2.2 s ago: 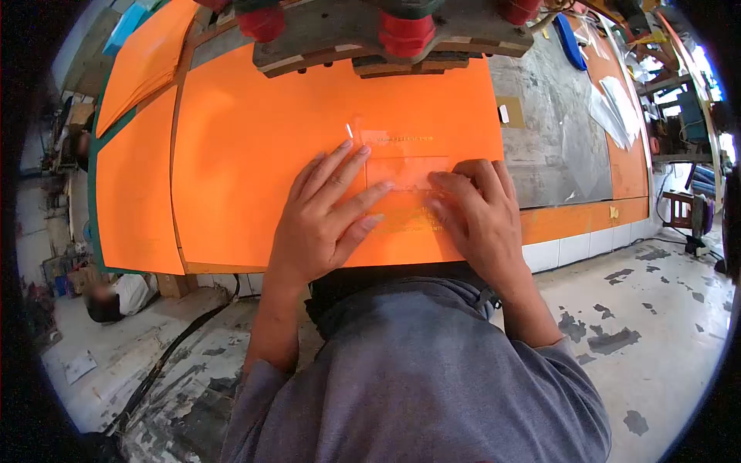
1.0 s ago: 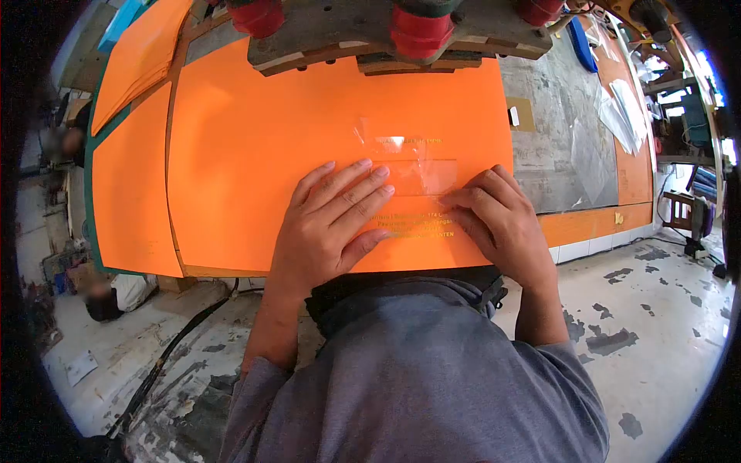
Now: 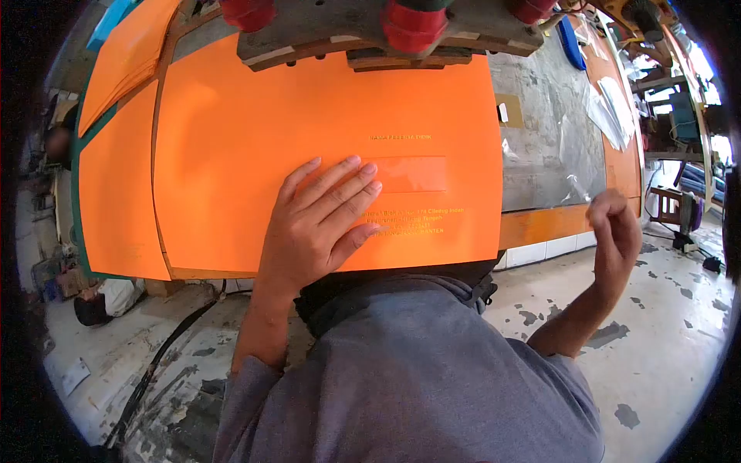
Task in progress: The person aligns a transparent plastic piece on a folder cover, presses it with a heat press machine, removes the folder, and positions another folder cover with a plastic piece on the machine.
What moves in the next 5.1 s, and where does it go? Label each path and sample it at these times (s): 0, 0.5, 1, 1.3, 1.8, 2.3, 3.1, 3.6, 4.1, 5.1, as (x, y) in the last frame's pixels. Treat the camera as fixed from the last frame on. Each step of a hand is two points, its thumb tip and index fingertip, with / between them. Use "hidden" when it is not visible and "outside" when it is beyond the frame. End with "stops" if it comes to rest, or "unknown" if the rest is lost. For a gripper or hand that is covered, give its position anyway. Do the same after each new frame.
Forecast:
left hand: (376, 228)/(375, 186) (382, 245)/(384, 210) (386, 233)/(380, 169) (385, 234)/(380, 176) (408, 223)/(393, 170) (419, 219)/(413, 176) (415, 211)/(395, 186) (412, 215)/(397, 192) (383, 191)/(376, 173) (376, 181)/(367, 176)
right hand: (592, 214)/(594, 218) (478, 227)/(483, 191) (430, 203)/(428, 154) (429, 204)/(426, 164) (434, 202)/(430, 178) (436, 200)/(436, 168) (422, 211)/(422, 158) (418, 216)/(414, 171) (444, 190)/(444, 163) (460, 183)/(447, 156)

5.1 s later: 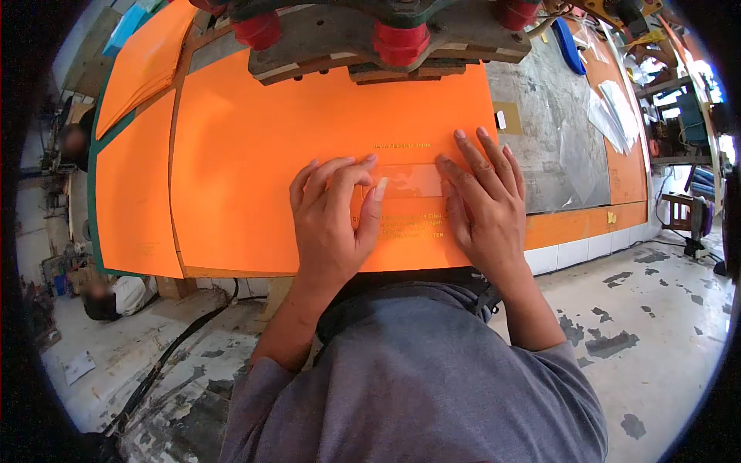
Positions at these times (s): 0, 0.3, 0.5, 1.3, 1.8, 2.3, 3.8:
left hand: (376, 187)/(368, 182) (375, 191)/(369, 189) (357, 184)/(351, 189) (371, 186)/(363, 187) (372, 195)/(368, 199) (374, 193)/(370, 199) (392, 198)/(388, 172)
right hand: (458, 189)/(445, 162) (462, 186)/(456, 156) (463, 190)/(461, 160) (446, 209)/(432, 185) (461, 203)/(455, 183) (452, 207)/(445, 184) (422, 212)/(419, 166)

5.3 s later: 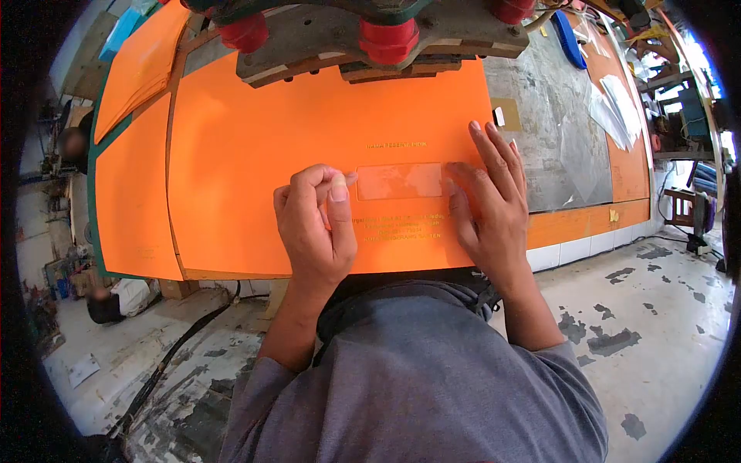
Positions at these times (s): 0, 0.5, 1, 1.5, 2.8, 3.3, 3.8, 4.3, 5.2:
orange folder cover with clear window: (323, 164) (323, 164) (323, 164) (323, 164) (323, 164) (316, 154) (319, 139) (314, 154) (306, 156)
left hand: (339, 184)/(333, 175) (330, 190)/(335, 192) (337, 193)/(334, 193) (363, 186)/(346, 179) (172, 117)/(165, 130) (178, 107)/(168, 128) (177, 112)/(169, 132) (174, 111)/(168, 131) (157, 118)/(148, 120)
right hand: (462, 188)/(458, 171) (462, 190)/(459, 173) (465, 193)/(458, 174) (479, 191)/(467, 174) (546, 186)/(549, 165) (541, 184)/(544, 166) (585, 67)/(581, 60) (558, 29)/(560, 29) (510, 57)/(514, 54)

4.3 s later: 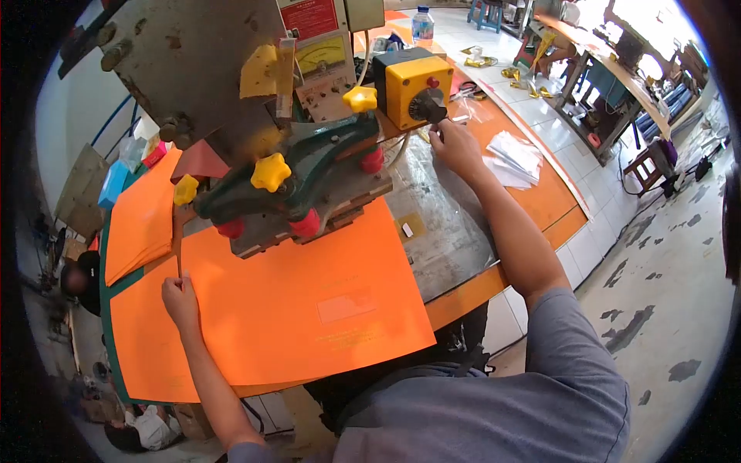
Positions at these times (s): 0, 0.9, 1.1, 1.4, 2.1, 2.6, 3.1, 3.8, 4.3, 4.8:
orange folder cover with clear window: (296, 296) (290, 299) (293, 296) (284, 287) (283, 286) (193, 306) (133, 303) (145, 263) (148, 250) (134, 236)
left hand: (183, 270)/(180, 286) (171, 275)/(163, 275) (170, 276)/(163, 277) (159, 258)/(153, 259) (180, 274)/(179, 271) (100, 298)/(97, 303) (71, 286)/(71, 293) (101, 239)/(86, 235) (169, 319)/(156, 302) (160, 272)/(147, 269)
right hand: (433, 131)/(436, 130) (399, 182)/(403, 177) (398, 188)/(399, 183) (391, 187)/(394, 184) (398, 174)/(392, 178) (404, 177)/(392, 170) (398, 176)/(390, 168) (397, 177)/(387, 170) (406, 180)/(392, 171) (404, 180)/(390, 170)

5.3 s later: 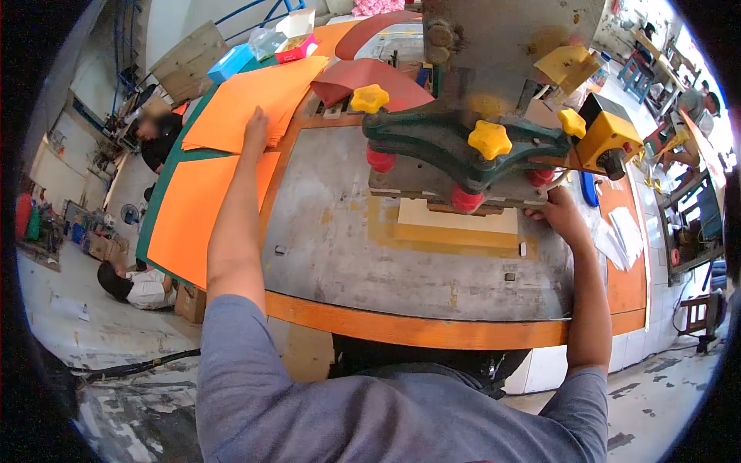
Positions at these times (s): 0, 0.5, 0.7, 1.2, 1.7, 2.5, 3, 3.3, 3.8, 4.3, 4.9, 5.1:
orange folder cover with gold print: (199, 218) (199, 218) (199, 218) (199, 218) (199, 218) (199, 218) (214, 220) (209, 218) (208, 219) (211, 217) (210, 205) (225, 213)
left hand: (266, 117)/(258, 113) (272, 131)/(267, 122) (275, 126)/(266, 117) (266, 208)/(249, 191) (258, 235)/(245, 220) (249, 236)/(244, 222) (240, 231)/(235, 207) (231, 223)/(230, 218) (230, 225)/(230, 220) (229, 229)/(230, 221) (191, 242)/(188, 239) (220, 242)/(221, 232)

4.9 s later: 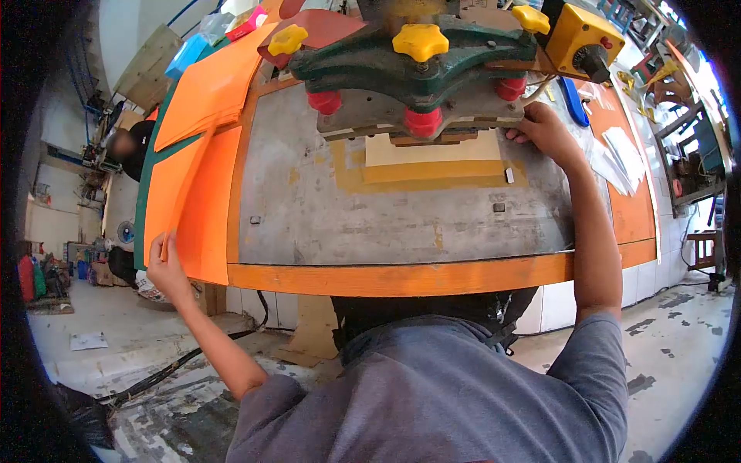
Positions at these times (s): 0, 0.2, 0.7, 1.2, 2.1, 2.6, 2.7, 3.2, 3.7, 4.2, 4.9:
orange folder cover with gold print: (176, 194) (185, 196) (259, 183) (271, 184) (307, 186) (385, 172) (382, 174) (368, 179) (374, 175) (377, 175) (356, 140)
left hand: (170, 236)/(167, 234) (194, 228)/(193, 218) (324, 233)/(343, 208) (345, 225)/(358, 202) (427, 221)/(454, 203) (483, 237)/(509, 218) (488, 247)/(511, 223) (268, 146)/(259, 138) (262, 143)/(240, 138) (252, 142)/(254, 142) (235, 123)/(239, 126)
right hand: (511, 118)/(505, 113) (511, 119)/(506, 114) (509, 118)/(504, 116) (509, 117)/(503, 116) (507, 118)/(504, 117) (507, 120)/(500, 120) (507, 119)/(501, 120) (505, 114)/(498, 104) (493, 124)/(494, 121) (501, 112)/(492, 95) (486, 92)/(489, 68)

